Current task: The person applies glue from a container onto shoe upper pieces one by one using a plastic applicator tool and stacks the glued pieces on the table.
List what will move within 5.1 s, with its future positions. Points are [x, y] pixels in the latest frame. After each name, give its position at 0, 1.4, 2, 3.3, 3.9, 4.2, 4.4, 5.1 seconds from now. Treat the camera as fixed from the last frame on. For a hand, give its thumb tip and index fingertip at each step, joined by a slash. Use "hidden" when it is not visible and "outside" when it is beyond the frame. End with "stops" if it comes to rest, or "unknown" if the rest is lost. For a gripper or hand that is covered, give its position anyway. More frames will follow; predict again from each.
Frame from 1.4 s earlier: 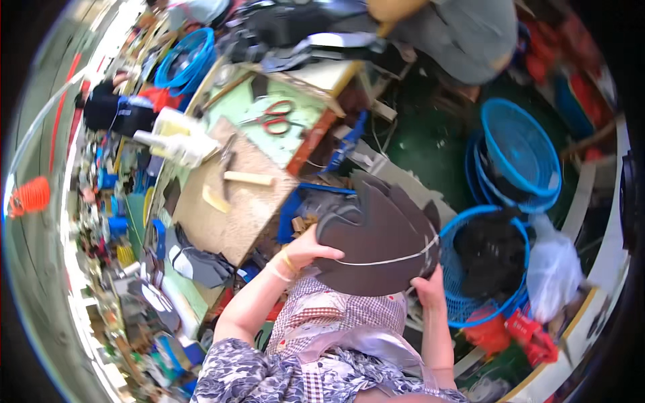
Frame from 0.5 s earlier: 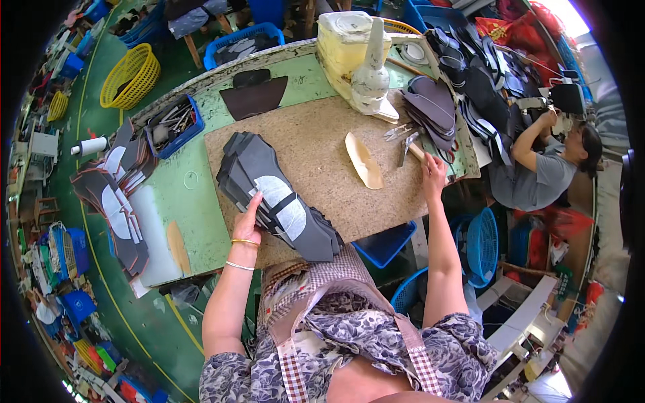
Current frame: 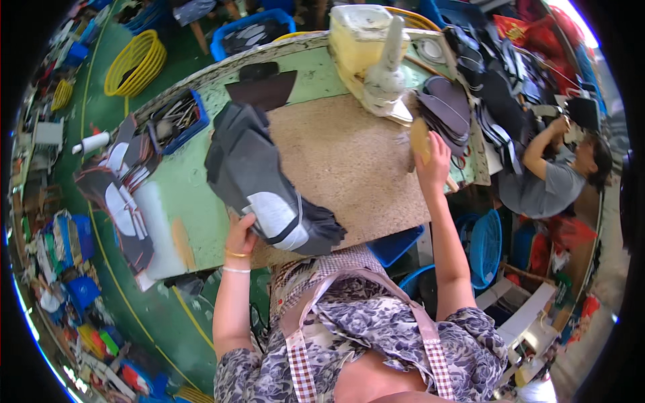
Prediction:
tan leaf-shaped piece: [420, 140] [408, 166] stops
stack of grey shoe uppers: [267, 196] [229, 228] [236, 219] [216, 214] [223, 179] [231, 190] stops
dark brown trapezoid piece: [262, 91] [260, 98] [387, 90] hidden [433, 58] stops
small bundle of black oval pieces: [259, 71] [259, 71] [381, 58] [446, 14] hidden hidden hidden hidden
yellowed plastic glue container: [361, 45] [361, 45] [361, 45] [361, 45] [361, 45] [361, 45] [319, 38] [315, 42]
white conical lid: [385, 77] [385, 77] [385, 77] [385, 77] [385, 77] [385, 77] [328, 59] [385, 63]
left hand: [252, 215]/[254, 196] [199, 240]/[213, 225] [194, 223]/[210, 206] [170, 204]/[190, 191] [195, 185]/[206, 178] [230, 52]/[227, 29] [320, 12]/outside [289, 22]/outside
right hand: [412, 151]/[415, 137] [274, 108]/[275, 96] [411, 92]/[413, 79] [460, 46]/[458, 31] [258, 239]/[241, 199] [319, 128]/[328, 88] [325, 63]/[331, 41] [379, 60]/[392, 50]

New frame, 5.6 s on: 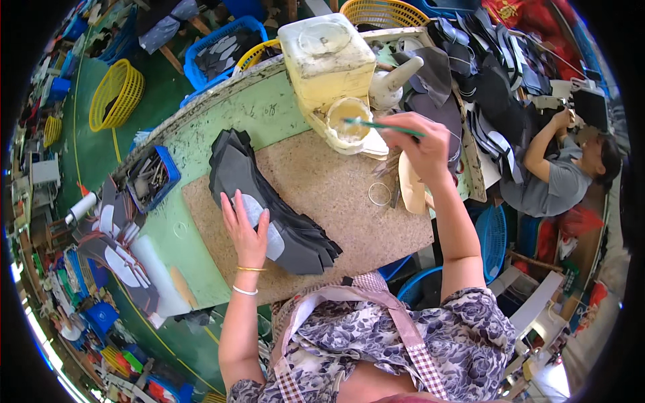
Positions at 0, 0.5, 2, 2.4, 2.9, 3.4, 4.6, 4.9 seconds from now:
green plastic glue applicator: [383, 126] [355, 156] [299, 166] [309, 183] [360, 127] [277, 180] [285, 154] [277, 184]
grey shoe upper with light patch: [254, 218] [254, 218] [250, 232] [177, 219] [269, 94] [274, 100] stops
grey shoe upper with light patch: hidden hidden hidden [259, 227] [259, 227] [259, 227] [257, 231] [256, 249]
left hand: [263, 212]/[235, 192] [255, 220]/[235, 204] [253, 231]/[246, 213] [179, 209]/[172, 186] [264, 65]/[249, 67] [258, 229]/[232, 213] [254, 230]/[247, 219] [263, 266]/[251, 245]
right hand: [384, 130]/[382, 121] [351, 140]/[350, 153] [284, 173]/[286, 176] [308, 184]/[308, 186] [361, 125]/[367, 123] [272, 169]/[274, 174] [270, 164]/[272, 162] [266, 192]/[268, 189]

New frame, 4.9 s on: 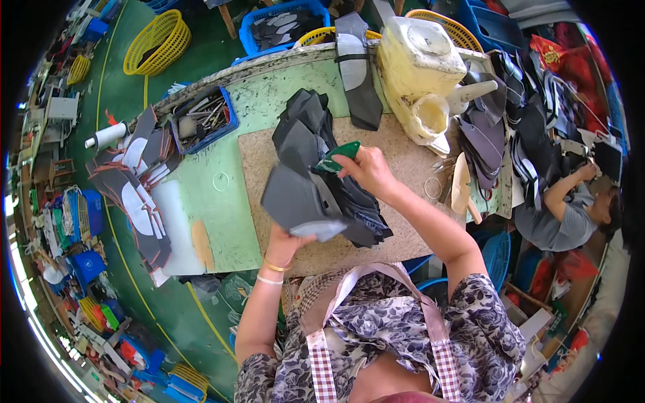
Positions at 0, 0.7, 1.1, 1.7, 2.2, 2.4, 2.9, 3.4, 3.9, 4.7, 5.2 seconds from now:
green plastic glue applicator: [338, 157] [379, 170] [439, 115] [390, 160] [355, 198] [404, 238] [355, 175] [338, 181] [446, 144] [325, 146] [405, 229]
grey shoe upper with light patch: [307, 217] [342, 65] [350, 74] stops
grey shoe upper with light patch: hidden [318, 211] [318, 211] [318, 211] [318, 211] [318, 211] [317, 222] [218, 228] [318, 66] [346, 76] [346, 76]
left hand: [313, 236]/[304, 212] [334, 44]/[316, 36] [300, 192]/[289, 179] [326, 213]/[298, 204] [323, 212]/[297, 197] [323, 209]/[295, 196] [320, 227]/[311, 211] [219, 231]/[212, 196] [315, 54]/[293, 44] [321, 218]/[304, 207] [318, 212]/[299, 204]
right hand: [339, 159]/[340, 157] [383, 169]/[382, 167] [438, 114]/[443, 119] [400, 155]/[393, 156] [351, 196]/[355, 191] [395, 241]/[399, 235] [351, 182]/[354, 182] [336, 189]/[345, 181] [435, 146]/[437, 143] [323, 154]/[325, 151] [394, 234]/[397, 227]

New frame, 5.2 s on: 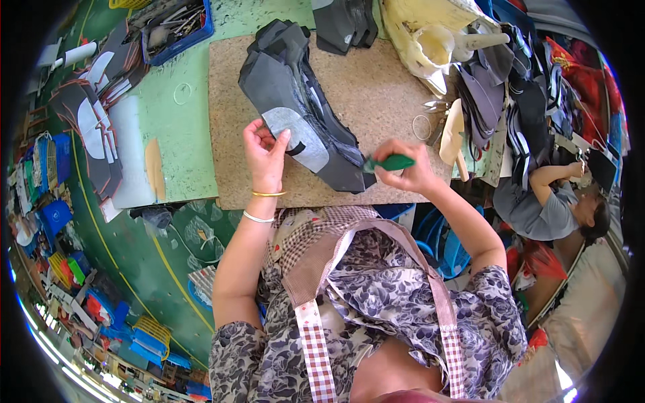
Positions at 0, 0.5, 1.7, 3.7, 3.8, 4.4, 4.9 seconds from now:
green plastic glue applicator: [389, 162] [312, 88] [441, 59] [320, 85] [324, 95] [446, 54] [418, 67]
grey shoe upper with light patch: [296, 138] [289, 148] outside stops
grey shoe upper with light patch: hidden hidden [284, 140] [179, 90] outside [315, 16] [315, 16]
left hand: [288, 131]/[266, 121] [283, 156]/[278, 135] [226, 44]/[219, 41] [176, 106]/[178, 76] outside [268, 126]/[261, 113] [300, 158]/[267, 140]
right hand: [375, 167]/[381, 159] [313, 94]/[318, 96] [440, 59]/[443, 63] [319, 93]/[319, 91] [318, 101]/[319, 99] [443, 57]/[445, 59] [422, 63]/[417, 69]

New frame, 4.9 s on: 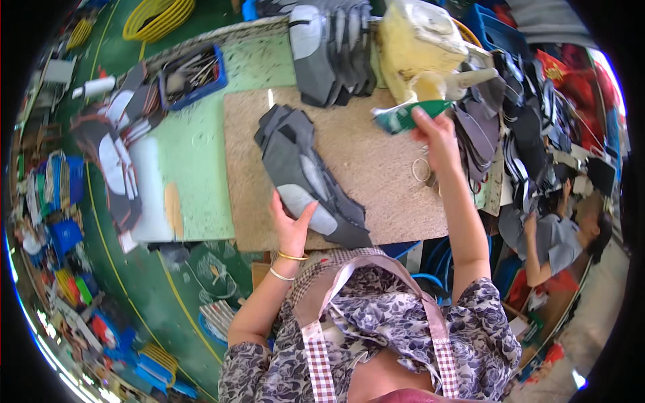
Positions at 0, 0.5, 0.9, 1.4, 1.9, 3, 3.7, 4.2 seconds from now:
green plastic glue applicator: [411, 115] [306, 136] [378, 215] [381, 220] [331, 141] [439, 101] [327, 114] [379, 225]
grey shoe upper with light patch: [305, 207] [305, 207] [305, 207] [305, 207] [303, 207] [304, 58] stops
left hand: [310, 205]/[280, 188] [302, 202]/[278, 188] [301, 198]/[280, 184] [299, 199]/[278, 187] [302, 202]/[285, 189] [259, 54]/[251, 51] [305, 189]/[285, 176] [302, 184]/[280, 171]
right hand: [415, 111]/[411, 116] [302, 143]/[310, 140] [372, 220]/[372, 213] [378, 228]/[378, 219] [320, 153]/[319, 149] [436, 105]/[439, 107] [322, 121]/[322, 123] [369, 226]/[372, 219]

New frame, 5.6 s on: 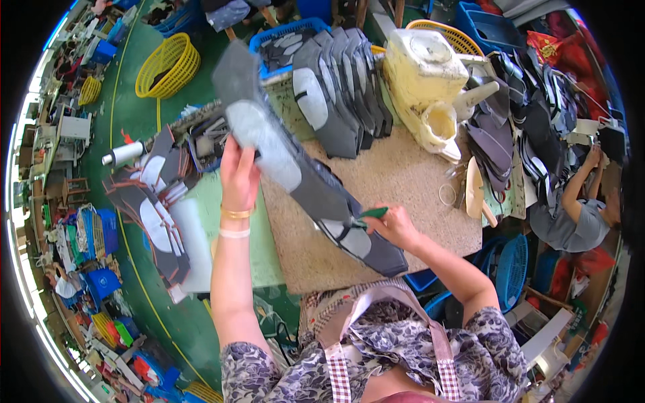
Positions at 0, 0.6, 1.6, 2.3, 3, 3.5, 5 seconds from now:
green plastic glue applicator: [371, 215] [460, 129] [384, 215] [358, 193] [366, 192] [448, 126] [407, 238]
grey shoe upper with light patch: [265, 144] [305, 104] [305, 104] [305, 104] [305, 104] [305, 104] hidden
grey shoe upper with light patch: [346, 236] [346, 236] [346, 236] [345, 227] [281, 193] [296, 117] [296, 117]
left hand: [257, 147]/[256, 124] [281, 157]/[276, 154] [339, 227]/[317, 218] [342, 229]/[330, 218] [278, 206]/[267, 174] [261, 110]/[256, 106] [342, 227]/[319, 218]
right hand: [369, 221]/[368, 219] [455, 129]/[457, 132] [376, 221]/[377, 215] [364, 192]/[364, 191] [361, 200]/[362, 197] [445, 129]/[448, 128] [405, 244]/[405, 236]

